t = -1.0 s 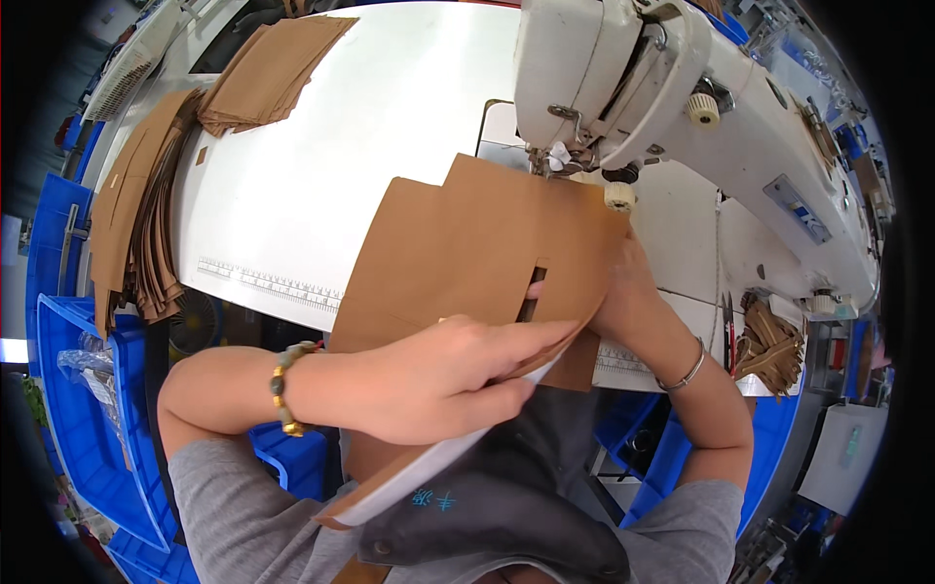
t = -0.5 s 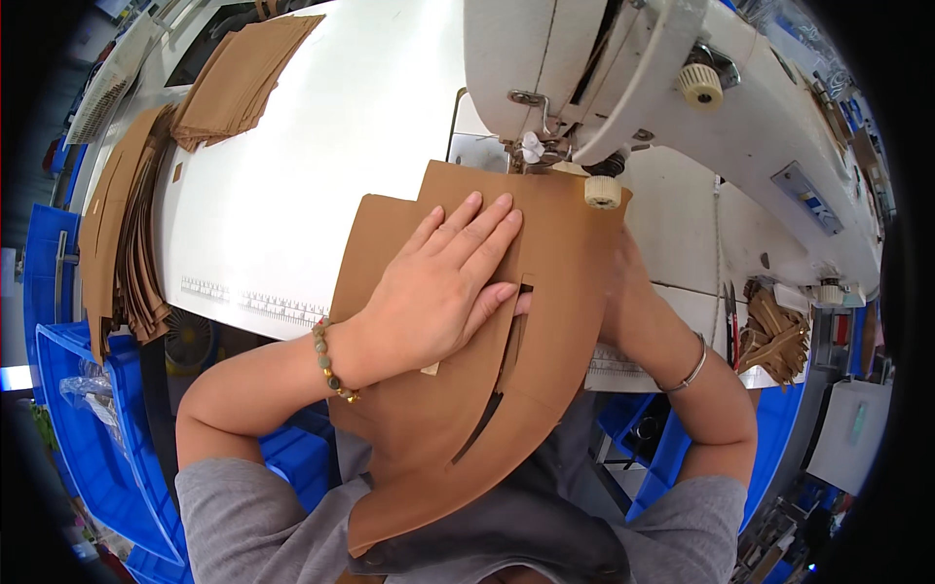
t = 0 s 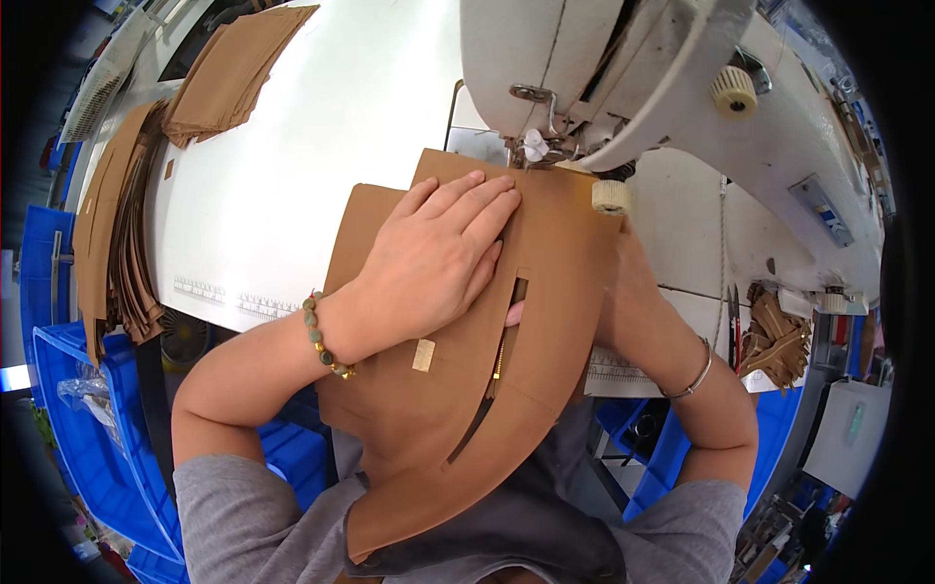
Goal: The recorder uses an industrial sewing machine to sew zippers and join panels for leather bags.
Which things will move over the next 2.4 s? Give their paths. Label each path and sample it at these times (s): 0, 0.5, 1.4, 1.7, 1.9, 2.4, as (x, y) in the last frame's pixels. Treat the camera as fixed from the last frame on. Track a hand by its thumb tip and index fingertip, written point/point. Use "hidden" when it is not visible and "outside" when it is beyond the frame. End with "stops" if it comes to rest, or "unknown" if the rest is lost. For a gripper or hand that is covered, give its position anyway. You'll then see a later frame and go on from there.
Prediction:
brown leather panel with slot: (467, 336) (461, 298) (465, 288) stops
gold zipper with brown backing: (498, 362) (508, 290) stops
left hand: (484, 249)/(511, 191) (488, 172)/(490, 133) (486, 244)/(511, 189) (484, 241)/(510, 192) (483, 241)/(509, 194) (487, 225)/(511, 194)
right hand: (508, 314)/(520, 224) (524, 289)/(516, 217) (537, 281)/(516, 219) stops

